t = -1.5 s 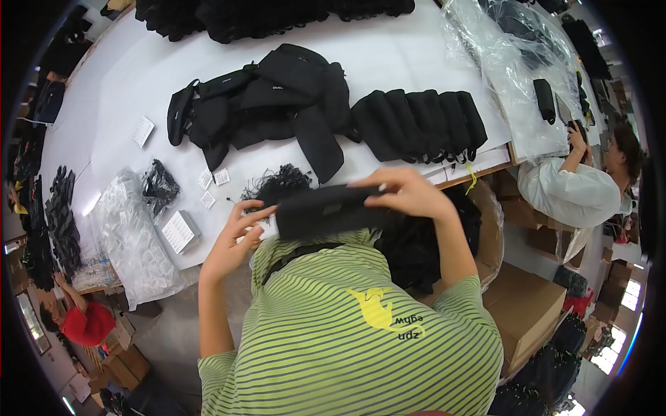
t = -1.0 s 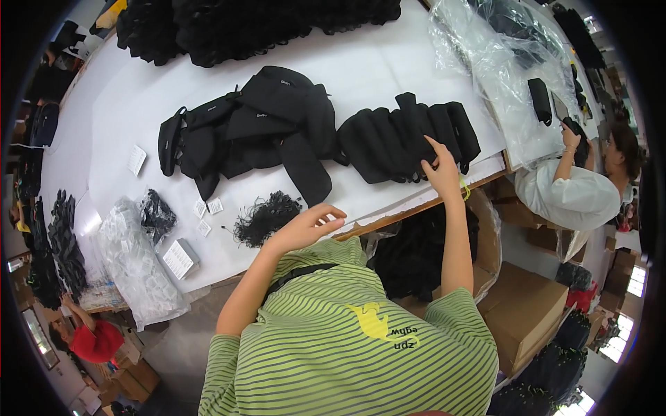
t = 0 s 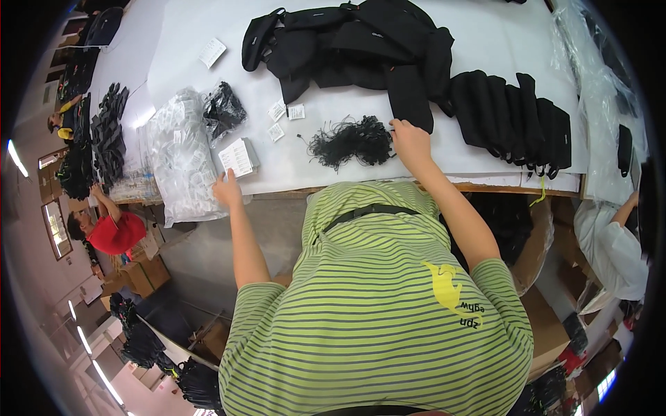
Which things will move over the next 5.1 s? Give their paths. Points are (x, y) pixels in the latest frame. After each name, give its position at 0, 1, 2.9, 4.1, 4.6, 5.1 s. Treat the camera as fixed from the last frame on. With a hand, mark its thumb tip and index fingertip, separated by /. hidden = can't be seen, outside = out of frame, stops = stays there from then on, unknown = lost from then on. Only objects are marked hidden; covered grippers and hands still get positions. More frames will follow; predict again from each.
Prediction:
black zippered pouch: (292, 54) (292, 54) (292, 54) (292, 54) (296, 51) (296, 73)
black and white hang tag: (236, 158) (232, 160) (354, 149) (371, 181) (384, 145) (398, 140)
thin black tag string: (389, 132) (419, 148) (396, 150) (372, 142) (399, 151) (412, 153)
left hand: (232, 169)/(221, 174) (227, 159)/(221, 158) (362, 144)/(348, 128) (366, 133)/(367, 137) (303, 52)/(289, 63) (312, 103)/(308, 88)
right hand: (390, 132)/(394, 129) (435, 158)/(438, 152) (394, 153)/(398, 153) (376, 150)/(380, 154) (400, 145)/(402, 151) (410, 142)/(412, 147)

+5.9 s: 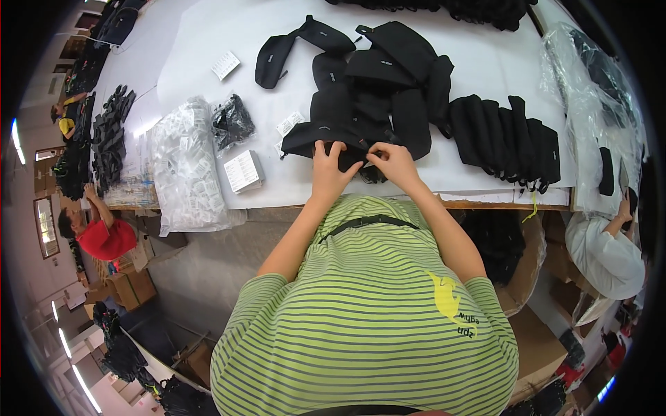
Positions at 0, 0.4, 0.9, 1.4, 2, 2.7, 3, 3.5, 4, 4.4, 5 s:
black zippered pouch: (325, 138) (327, 137) (330, 154) (334, 162) (348, 174) (350, 190) (349, 181) (350, 183) (350, 191) (338, 189) (357, 204)
black and white hang tag: hidden hidden hidden (363, 163) hidden hidden hidden hidden hidden (434, 181) (469, 119)
thin black tag string: hidden hidden hidden (353, 178) (364, 180) hidden hidden hidden hidden (407, 165) (438, 153)
left hand: (357, 163)/(343, 150) (351, 159)/(347, 153) (345, 175)/(347, 172) (330, 175)/(331, 174) (357, 181)/(357, 180) (398, 226)/(392, 219) (392, 217)/(388, 203) (352, 192)/(352, 178) (350, 200)/(349, 191) (328, 193)/(318, 186) (351, 213)/(345, 202)
right hand: (369, 156)/(372, 154) (360, 157)/(360, 158) (353, 177)/(352, 179) (379, 165)/(382, 159) (368, 172)/(370, 179) (355, 175)/(357, 163) (354, 186)/(356, 178) (372, 172)/(368, 161) (376, 167)/(364, 159) (418, 195)/(415, 169) (480, 118)/(468, 122)

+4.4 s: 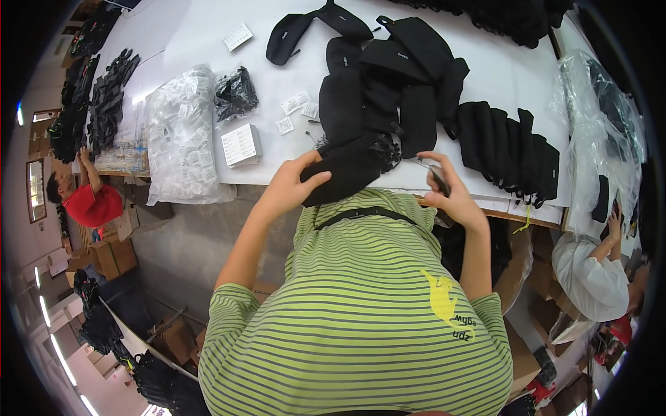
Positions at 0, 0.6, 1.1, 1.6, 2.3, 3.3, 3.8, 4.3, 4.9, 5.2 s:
black zippered pouch: (343, 173) (363, 188) (371, 185) (373, 183) (369, 172) (353, 149) (355, 150) (342, 155) (324, 130) (363, 150)
black and white hang tag: (438, 179) (482, 124) (466, 108) hidden hidden hidden hidden hidden hidden hidden
thin black tag string: (413, 159) (446, 152) hidden hidden hidden hidden hidden hidden hidden hidden
left hand: (330, 176)/(320, 168) (352, 199)/(346, 187) (360, 198)/(356, 186) (357, 177)/(356, 166) (347, 138)/(340, 126) (329, 137)/(349, 128) (325, 133)/(341, 119) (327, 150)/(345, 130) (285, 121)/(301, 103) (345, 133)/(347, 115)
right hand: (421, 191)/(420, 164) (493, 125)/(481, 127) (461, 106)/(461, 108) (386, 194)/(396, 182) (389, 186)/(399, 180) (396, 176)/(394, 171) (404, 176)/(412, 175) (380, 173)/(396, 168) (418, 165)/(428, 166) (423, 138)/(411, 121)

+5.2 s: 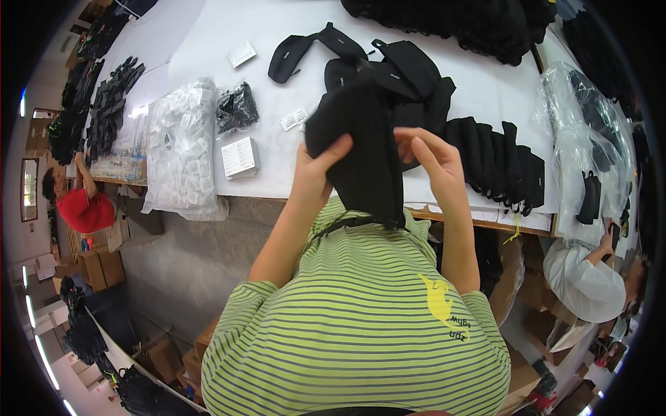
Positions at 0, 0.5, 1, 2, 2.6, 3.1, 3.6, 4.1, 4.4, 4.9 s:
black zippered pouch: (361, 151) (358, 160) (333, 145) (378, 195) (547, 152) (527, 162) stops
black and white hang tag: hidden hidden hidden (244, 154) (244, 154) (240, 152) (230, 155) (231, 153) (217, 150) (275, 134)
thin black tag string: hidden hidden hidden hidden hidden (389, 177) (401, 174) (432, 183) (431, 168) (380, 128)
left hand: (345, 137)/(347, 123) (347, 128)/(353, 123) (316, 116)/(329, 115) (335, 176)/(336, 168) (279, 160)/(269, 150) (252, 159)/(237, 150) (226, 161)/(222, 154) (234, 158)/(225, 153) (215, 155)/(210, 150) (266, 141)/(260, 131)
right hand: (415, 140)/(403, 127) (388, 151)/(393, 148) (380, 196)/(384, 187) (403, 200)/(399, 177) (542, 177)/(553, 171) (398, 182)/(398, 176) (411, 178)/(413, 178) (452, 189)/(455, 189) (449, 169)/(444, 166) (386, 132)/(387, 129)

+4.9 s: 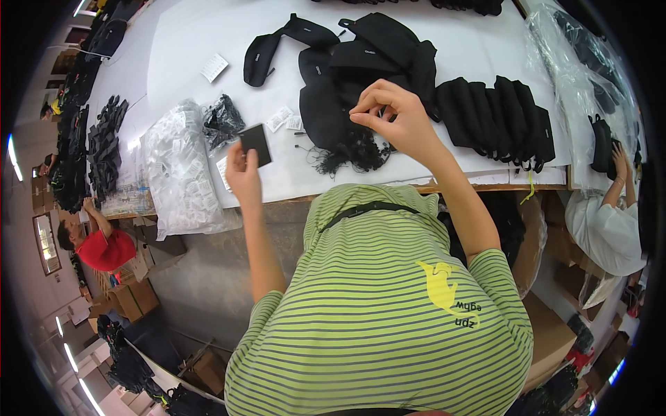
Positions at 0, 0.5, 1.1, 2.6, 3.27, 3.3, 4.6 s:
black and white hang tag: (254, 146) (327, 159) (349, 182) (363, 171) (368, 167) (367, 165) (336, 169)
thin black tag string: (352, 114) (337, 129) (354, 147) (364, 142) (380, 144) (379, 142) (332, 159)
left hand: (251, 152)/(243, 143) (329, 157)/(321, 133) (344, 164)/(346, 147) (345, 140)/(345, 138) (341, 157)/(343, 149) (343, 156)/(346, 148) (314, 156)/(312, 153)
right hand: (359, 117)/(359, 114) (351, 137)/(342, 117) (358, 150)/(361, 149) (387, 147)/(385, 155) (386, 145)/(385, 148) (385, 144)/(383, 147) (348, 153)/(349, 149)

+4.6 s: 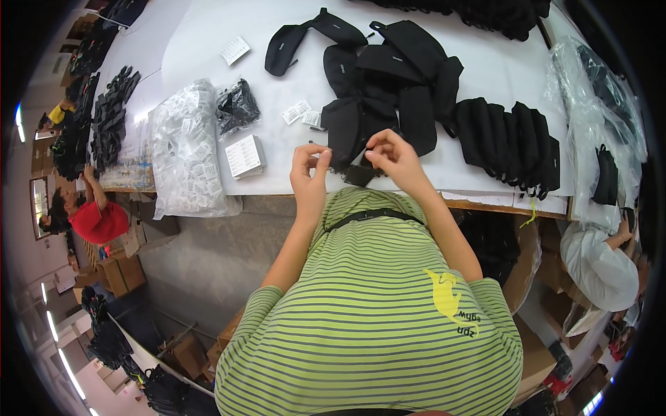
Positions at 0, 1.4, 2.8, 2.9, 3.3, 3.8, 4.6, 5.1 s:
black zippered pouch: (344, 129) (350, 128) (345, 151) (342, 144) (339, 149) (339, 173) (336, 205) (370, 204)
black and white hang tag: (360, 173) (366, 152) (384, 191) (391, 187) (392, 189) (393, 191) (456, 145) (441, 117)
thin black tag string: (350, 160) (369, 158) hidden hidden hidden hidden (416, 151) hidden
left hand: (332, 154)/(331, 152) (364, 164)/(362, 164) (328, 147)/(336, 131) (321, 149)/(325, 139) (328, 159)/(326, 147) (320, 170)/(315, 162) (323, 208)/(319, 207) (357, 215)/(346, 203)
right hand: (367, 157)/(368, 152) (375, 153)/(375, 160) (356, 148)/(364, 146) (362, 144)/(368, 142) (363, 150)/(370, 147) (383, 165)/(372, 155) (450, 156)/(448, 150) (451, 112)/(441, 122)

